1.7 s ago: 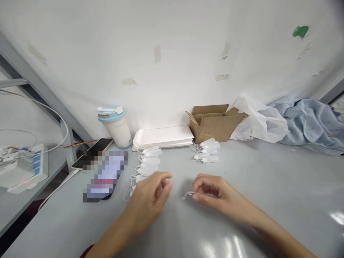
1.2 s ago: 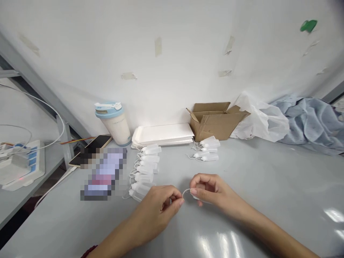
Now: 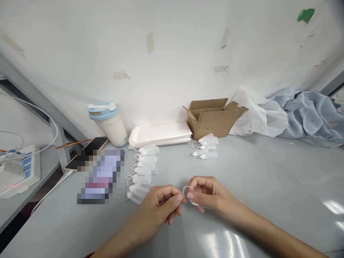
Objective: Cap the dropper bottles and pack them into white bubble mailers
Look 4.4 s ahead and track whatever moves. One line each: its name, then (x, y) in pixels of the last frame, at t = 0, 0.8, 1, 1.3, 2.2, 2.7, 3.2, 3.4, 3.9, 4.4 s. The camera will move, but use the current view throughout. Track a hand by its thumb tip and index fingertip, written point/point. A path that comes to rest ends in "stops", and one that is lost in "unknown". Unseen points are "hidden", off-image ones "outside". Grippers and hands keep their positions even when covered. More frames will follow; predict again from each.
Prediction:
small translucent dropper bottle: (200, 204) (201, 204) (201, 204) (200, 204) (198, 205) (199, 203) (201, 205) (197, 202) (145, 166) (144, 169)
left hand: (184, 194)/(182, 210) (184, 195)/(185, 209) (184, 195)/(185, 209) (184, 195)/(185, 208) (185, 204)/(183, 219) (183, 197)/(184, 213) (187, 204)/(186, 218) (177, 194)/(177, 207) (134, 164)/(127, 176) (133, 158)/(132, 162)
right hand: (187, 196)/(192, 199) (189, 196)/(193, 200) (188, 195)/(192, 199) (188, 195)/(193, 200) (182, 200)/(191, 205) (183, 196)/(193, 200) (191, 184)/(194, 202) (192, 181)/(191, 195) (210, 157)/(203, 152) (208, 159)/(201, 157)

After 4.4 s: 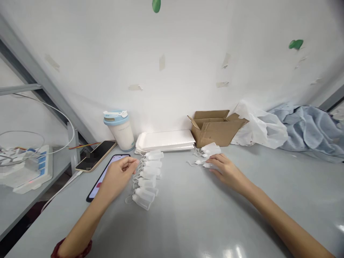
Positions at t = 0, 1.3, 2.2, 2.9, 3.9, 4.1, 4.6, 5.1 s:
small translucent dropper bottle: (212, 166) (197, 189) (195, 197) (195, 197) stops
left hand: (140, 161)/(139, 165) (181, 196)/(183, 207) (181, 189)/(182, 205) (179, 188)/(181, 203) (177, 188)/(180, 203) (177, 188)/(180, 204) (177, 188)/(180, 203) (178, 189)/(177, 206)
right hand: (210, 166)/(204, 163) (195, 182)/(189, 182) (190, 185)/(186, 191) (191, 187)/(186, 193) (190, 188)/(184, 191) stops

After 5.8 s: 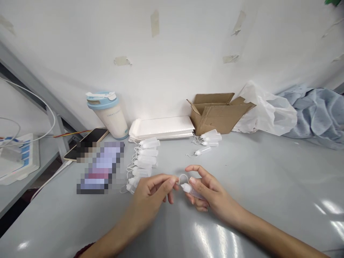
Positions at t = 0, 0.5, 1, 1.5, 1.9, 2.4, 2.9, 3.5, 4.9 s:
small translucent dropper bottle: (193, 191) (195, 195) (192, 195) (193, 194) (140, 164) (143, 168) (143, 171) stops
small translucent dropper bottle: (203, 150) (203, 150) (203, 150) (203, 150) (203, 150) (203, 150) (207, 156) (199, 171) (192, 188)
left hand: (176, 180)/(180, 192) (178, 191)/(181, 203) (176, 186)/(178, 200) (177, 186)/(177, 199) (129, 156)/(127, 165) (132, 160)/(130, 170) unknown
right hand: (190, 177)/(186, 174) (189, 178)/(186, 176) (189, 180)/(185, 176) (192, 176)/(185, 174) (206, 159)/(202, 159) (207, 158)/(197, 153) (207, 159)/(199, 154) (198, 170)/(191, 168) (190, 189)/(182, 187)

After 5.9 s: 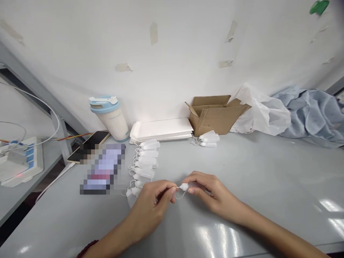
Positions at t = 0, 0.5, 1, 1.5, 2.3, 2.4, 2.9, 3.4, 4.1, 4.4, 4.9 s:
small translucent dropper bottle: (191, 188) (190, 192) (185, 186) (184, 185) (145, 186) (143, 183) (143, 182) hidden hidden hidden hidden
small translucent dropper bottle: hidden hidden hidden hidden hidden hidden hidden hidden (207, 137) (195, 152) (187, 174)
left hand: (175, 188)/(177, 202) (174, 190)/(172, 209) (173, 182)/(174, 188) (170, 182)/(170, 193) (136, 173)/(130, 185) (132, 172)/(122, 185) (131, 164)/(121, 179) (150, 167)/(136, 179) (152, 168)/(142, 184) (160, 173)/(159, 178) (167, 184)/(170, 191)
right hand: (189, 188)/(181, 189) (187, 193)/(180, 192) (183, 191)/(177, 185) (184, 192)/(177, 188) (205, 159)/(203, 154) (208, 155)/(206, 150) (211, 154)/(207, 146) (211, 153)/(207, 146) (212, 136)/(203, 136) (199, 155)/(193, 149) (189, 170)/(184, 175)

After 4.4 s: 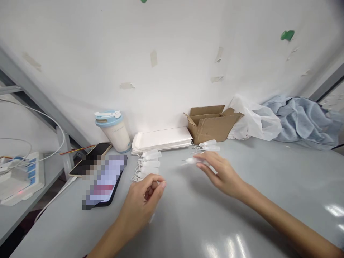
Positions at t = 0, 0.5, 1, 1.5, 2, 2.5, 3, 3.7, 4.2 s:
small translucent dropper bottle: (196, 161) (188, 182) (191, 185) (191, 188) (190, 191) (190, 193) (188, 193) (156, 191) (147, 207)
left hand: (163, 183)/(163, 188) (170, 194)/(173, 201) (174, 190)/(174, 205) (174, 191)/(173, 207) (174, 195)/(174, 208) (173, 196)/(175, 212) (174, 196)/(176, 199) (143, 185)/(140, 195) (137, 195)/(126, 208)
right hand: (200, 164)/(193, 158) (190, 178)/(187, 184) (193, 180)/(189, 189) (193, 183)/(188, 191) (191, 185)/(187, 194) (190, 189)/(185, 197) (188, 190)/(183, 196) (190, 192)/(187, 186) (204, 161)/(201, 158)

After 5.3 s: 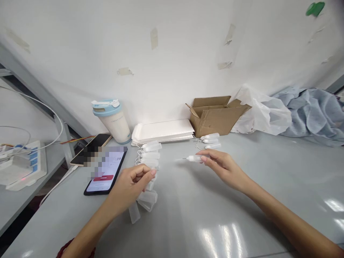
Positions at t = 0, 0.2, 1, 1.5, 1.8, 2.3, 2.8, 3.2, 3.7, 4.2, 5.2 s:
small translucent dropper bottle: (197, 158) (193, 166) (188, 180) (188, 181) (189, 187) (186, 192) (186, 189) (156, 177) (148, 170) stops
small translucent dropper bottle: (213, 145) (213, 145) (213, 145) (213, 145) (213, 145) (213, 145) (213, 145) (213, 145) (213, 147) (212, 152) (195, 187)
left hand: (156, 171)/(149, 183) (161, 174)/(164, 172) (170, 186)/(175, 195) (171, 189)/(174, 199) (174, 198)/(174, 214) (174, 196)/(173, 213) (172, 192)/(176, 197) (144, 172)/(144, 182) (136, 163)/(132, 176) (137, 160)/(137, 160) (172, 186)/(171, 203)
right hand: (203, 157)/(196, 159) (200, 163)/(193, 168) (193, 173)/(187, 181) (193, 176)/(186, 182) (192, 180)/(187, 187) (190, 190)/(179, 194) (188, 188)/(177, 191) (207, 152)/(205, 152) (213, 149)/(208, 147) (208, 154)/(205, 152) (193, 192)/(182, 182)

